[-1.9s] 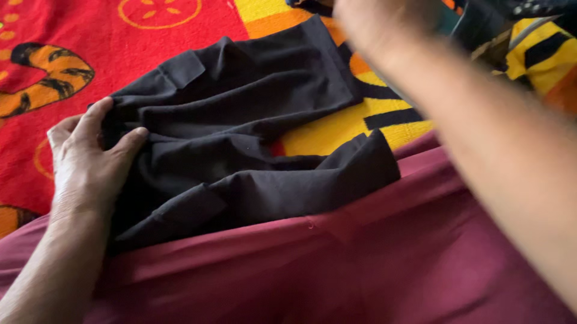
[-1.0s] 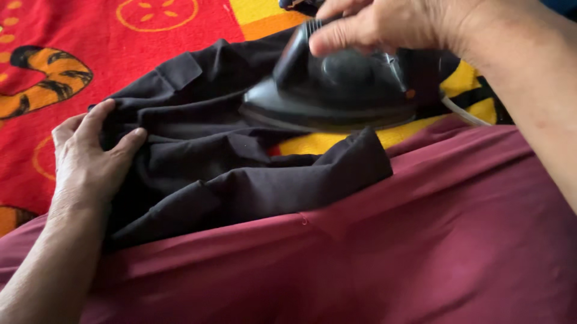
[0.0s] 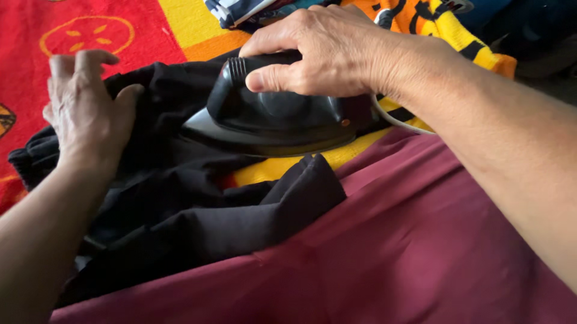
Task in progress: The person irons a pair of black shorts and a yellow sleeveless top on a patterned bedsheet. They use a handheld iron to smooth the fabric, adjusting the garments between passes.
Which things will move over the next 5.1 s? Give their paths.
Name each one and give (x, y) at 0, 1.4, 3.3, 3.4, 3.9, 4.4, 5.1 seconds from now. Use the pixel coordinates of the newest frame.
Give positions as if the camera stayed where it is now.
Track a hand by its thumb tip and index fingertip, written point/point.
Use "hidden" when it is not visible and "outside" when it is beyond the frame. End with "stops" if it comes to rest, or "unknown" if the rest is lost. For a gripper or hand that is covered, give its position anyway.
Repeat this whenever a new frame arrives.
black cargo shorts: (185, 173) (192, 187) (196, 175) (197, 174) (196, 176) (198, 174) (192, 181)
dark corded clothes iron: (284, 108) (175, 134) (243, 67) (248, 66) (244, 76) (242, 73) (232, 108)
left hand: (139, 91)/(111, 63) (61, 179)/(42, 166) (62, 186)/(48, 168) (65, 185)/(49, 165) (63, 185)/(48, 166) (64, 184)/(48, 165) (60, 186)/(42, 166)
right hand: (253, 88)/(249, 52) (97, 125)/(108, 97) (158, 22)/(193, 26) (178, 20)/(213, 29) (177, 19)/(213, 40) (180, 38)/(219, 47) (183, 97)/(181, 77)

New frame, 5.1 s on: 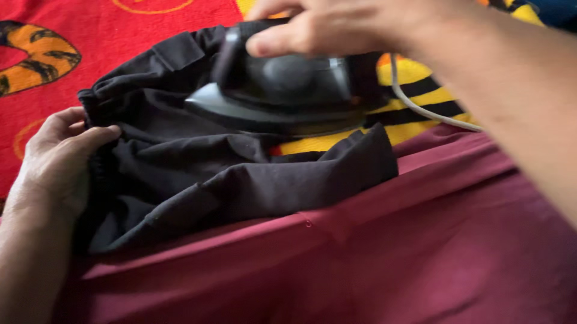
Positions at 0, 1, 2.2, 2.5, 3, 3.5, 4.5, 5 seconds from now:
dark corded clothes iron: (284, 79) (318, 81) (212, 107) (281, 82) (347, 66) (309, 77) (228, 101) (320, 67)
left hand: (114, 131)/(98, 110) (80, 112)/(86, 110) (106, 132)/(92, 127) (105, 135)/(90, 126) (104, 132)/(90, 126) (107, 135)/(93, 129) (109, 134)/(95, 127) (107, 132)/(92, 125)
right hand: (258, 52)/(253, 36) (298, 50)/(291, 49) (147, 81)/(159, 57) (245, 47)/(248, 30) outside/(345, 27) unknown

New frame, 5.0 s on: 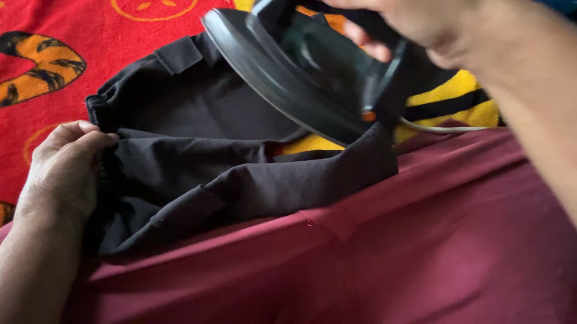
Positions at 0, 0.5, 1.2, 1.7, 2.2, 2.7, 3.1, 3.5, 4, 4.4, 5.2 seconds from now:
black cargo shorts: (234, 147) (239, 147) (235, 145) (235, 154) (239, 154) (229, 159) (236, 159) (230, 143) (237, 139) (236, 127) (242, 102)
dark corded clothes iron: (316, 67) (251, 60) (318, 48) (261, 91) (233, 98) (254, 106) (216, 105) (367, 73) (402, 53) (446, 28) (446, 28)
left hand: (111, 137)/(96, 131) (111, 138)/(102, 132) (111, 141)/(99, 132) (111, 138)/(102, 134) (112, 138)/(101, 132) (111, 140)/(99, 133) (112, 139)/(101, 131) (111, 141)/(103, 135) (157, 235)/(156, 192) (137, 242)/(144, 215) (115, 149)/(126, 130)
right hand: outside/(318, 18) outside/(231, 10) (297, 0)/(340, 20) (225, 65)/(223, 34) (193, 71)/(198, 44) (214, 83)/(221, 68) (165, 71)/(188, 58) (348, 29)/(355, 8) unknown

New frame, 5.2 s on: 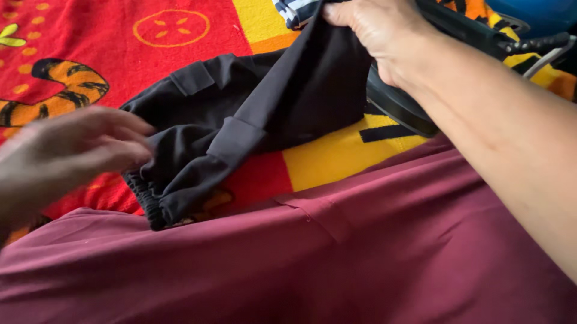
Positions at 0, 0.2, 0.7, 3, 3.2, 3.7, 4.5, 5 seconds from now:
black cargo shorts: (248, 117) (237, 115) (224, 99) (220, 111) (191, 140) (169, 111) (216, 107) (218, 109)
dark corded clothes iron: (437, 54) (437, 54) (437, 54) hidden (262, 99) (241, 102) (334, 96) (275, 64)
left hand: (130, 160)/(141, 143) (185, 212)/(189, 169) (60, 58)/(105, 63) (116, 122)/(91, 113) (114, 124)/(90, 113) (110, 124)/(87, 117) (112, 124)/(90, 121) (118, 123)/(97, 120)
right hand: (328, 16)/(323, 11) (321, 27)/(323, 14) (308, 14)/(309, 18) unknown

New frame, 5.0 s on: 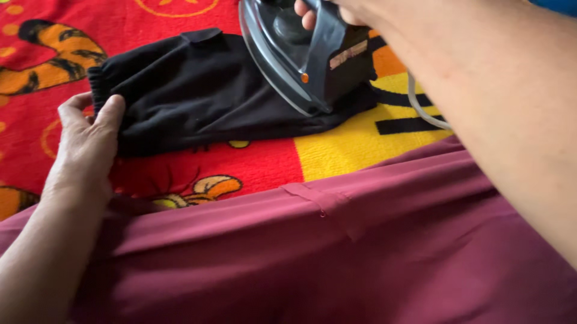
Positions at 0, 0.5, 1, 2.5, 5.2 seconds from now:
black cargo shorts: (225, 92) (228, 91) (225, 89) (195, 105) outside
dark corded clothes iron: (305, 45) (323, 48) (309, 47) (251, 83) hidden
left hand: (119, 99)/(95, 93) (114, 97)/(96, 95) (106, 95)/(96, 96) (113, 101)/(94, 98) (100, 89)/(103, 46)
right hand: outside/(321, 21) (330, 4)/(341, 24) (327, 6)/(338, 25) (215, 16)/outside unknown

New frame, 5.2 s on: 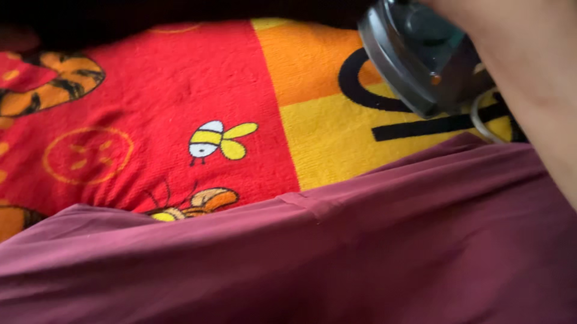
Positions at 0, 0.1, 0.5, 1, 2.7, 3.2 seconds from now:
black cargo shorts: (171, 9) (135, 19) (233, 105) (232, 104) (244, 116) (244, 116)
dark corded clothes iron: hidden (439, 40) (439, 40) (439, 40) (429, 49) (315, 102)
left hand: (97, 105)/(98, 63) (113, 136)/(116, 103) (142, 167)/(138, 143) (166, 159)/(161, 140) (238, 131)/(217, 93) (191, 118)/(178, 93)

